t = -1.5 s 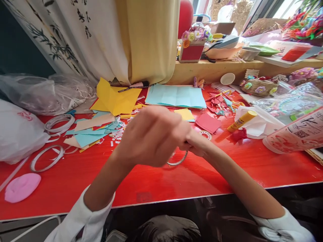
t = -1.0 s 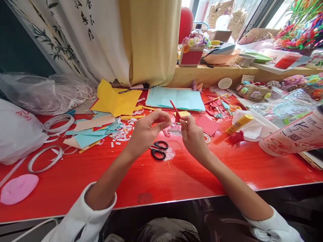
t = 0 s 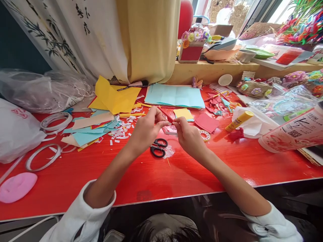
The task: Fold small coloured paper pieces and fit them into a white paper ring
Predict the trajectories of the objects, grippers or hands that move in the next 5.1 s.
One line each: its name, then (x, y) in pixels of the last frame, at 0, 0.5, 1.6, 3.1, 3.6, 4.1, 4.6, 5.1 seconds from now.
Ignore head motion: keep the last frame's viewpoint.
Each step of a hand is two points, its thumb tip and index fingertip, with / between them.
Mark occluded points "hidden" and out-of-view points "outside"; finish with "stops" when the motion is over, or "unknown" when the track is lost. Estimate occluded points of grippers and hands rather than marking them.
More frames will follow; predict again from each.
thin white tape roll: (173, 133) (173, 135) (172, 142) (172, 139) (171, 141) (173, 140) (172, 140) (171, 142)
left hand: (169, 122)/(159, 122) (167, 122)/(160, 124) (169, 122)/(166, 122) (168, 125)/(169, 122) (167, 128)/(170, 124) (170, 125)/(172, 124) (173, 123)/(173, 123) (173, 125)/(171, 127)
right hand: (174, 124)/(173, 124) (174, 125)/(172, 126) (175, 123)/(177, 131) (176, 121)/(177, 130) (175, 122)/(178, 132) (178, 121)/(179, 131) (178, 120)/(180, 131) (175, 122)/(179, 133)

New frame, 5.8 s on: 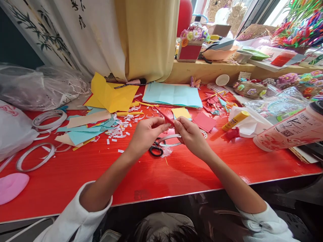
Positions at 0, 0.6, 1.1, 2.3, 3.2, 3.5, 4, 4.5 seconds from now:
left hand: (172, 123)/(171, 127) (167, 128)/(170, 124) (168, 127)/(169, 125) (166, 125)/(169, 126) (166, 125)/(169, 126) (167, 124)/(169, 123) (153, 123)/(150, 130) (159, 123)/(165, 121)

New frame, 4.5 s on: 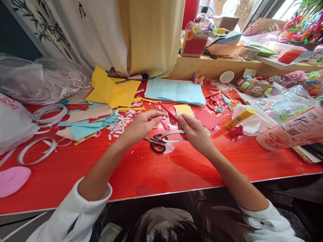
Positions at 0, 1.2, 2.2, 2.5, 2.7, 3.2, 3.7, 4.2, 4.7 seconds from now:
folded red paper strip: (171, 114) (163, 116) (166, 126) (167, 125) (168, 123) (166, 125) (167, 126) (168, 125) (170, 126)
thin white tape roll: (174, 136) (172, 139) (174, 142) (179, 141) (177, 137) (177, 132) (176, 133) (178, 132) (181, 132)
left hand: (162, 118)/(168, 117) (169, 117)/(167, 118) (163, 127)/(163, 128) (163, 124)/(162, 126) (165, 122)/(161, 126) (167, 123)/(166, 128) (166, 125)/(164, 128) (168, 125)/(164, 131) (166, 126)/(165, 132)
right hand: (177, 116)/(180, 128) (172, 122)/(177, 132) (172, 123)/(168, 131) (175, 122)/(173, 132) (174, 121)/(172, 129) (173, 125)/(169, 127) (172, 127)/(169, 127) (173, 125)/(172, 128) (180, 116)/(177, 125)

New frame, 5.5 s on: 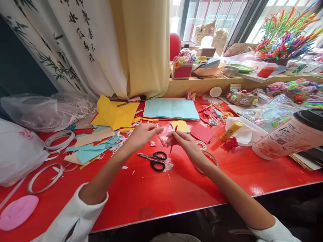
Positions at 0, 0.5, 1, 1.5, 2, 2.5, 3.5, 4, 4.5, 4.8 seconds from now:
folded red paper strip: (173, 138) (172, 149) (176, 150) (174, 145) (175, 145) (176, 140) (161, 143) (166, 137) (172, 135) (170, 139)
left hand: (166, 131)/(163, 135) (171, 134)/(169, 139) (171, 137)/(171, 142) (168, 132)/(168, 135) (168, 132)/(168, 136) (154, 145)/(153, 143) (149, 145)/(149, 147) (152, 144)/(150, 142) (165, 144)/(163, 143) (161, 139)/(164, 139)
right hand: (173, 133)/(167, 139) (170, 138)/(167, 145) (170, 142)/(168, 146) (171, 139)/(168, 144) (172, 139)/(168, 143) (173, 136)/(174, 142) (162, 149)/(157, 149) (169, 140)/(165, 142) (174, 136)/(174, 140) (172, 140)/(172, 144)

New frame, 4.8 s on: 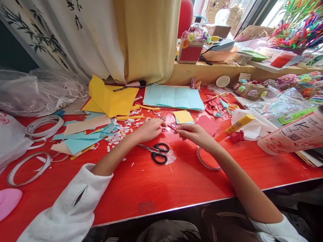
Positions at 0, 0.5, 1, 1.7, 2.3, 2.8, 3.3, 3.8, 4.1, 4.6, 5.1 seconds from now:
folded red paper strip: (174, 129) (176, 134) (176, 134) (177, 136) (180, 138) (183, 140) (182, 137) (175, 128) (174, 131) stops
small folded red paper piece: (165, 128) (164, 130) (166, 131) (166, 131) (167, 132) (169, 135) (168, 129) (158, 130) (167, 126) (169, 127) (172, 129)
left hand: (163, 129)/(166, 129) (163, 130)/(163, 131) (166, 129)/(168, 129) (167, 130)/(169, 129) (166, 131)/(170, 131) (172, 134)/(176, 135) (166, 123)/(172, 128) (157, 130)/(160, 131) (162, 124)/(168, 124) (171, 126)/(168, 131) (172, 127)/(172, 132)
right hand: (177, 130)/(175, 135) (176, 132)/(175, 138) (176, 134)/(176, 139) (176, 134)/(176, 140) (177, 135)/(173, 137) (173, 136)/(172, 141) (176, 132)/(174, 137) (177, 128)/(172, 128) (175, 132)/(170, 127) (176, 125)/(169, 132) (177, 123)/(166, 135)

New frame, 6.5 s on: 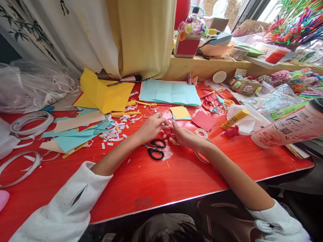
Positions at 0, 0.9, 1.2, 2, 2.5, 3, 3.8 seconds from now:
left hand: (166, 125)/(168, 127) (169, 124)/(172, 114) (164, 118)/(164, 120) (165, 114)/(166, 114) (168, 120)/(165, 124) (170, 126)/(167, 126) (166, 124)/(174, 125)
right hand: (173, 121)/(163, 136) (172, 123)/(171, 130) (173, 123)/(170, 130) (169, 128)/(168, 128) (171, 126)/(167, 131) (171, 128)/(169, 130) (177, 130)/(167, 129)

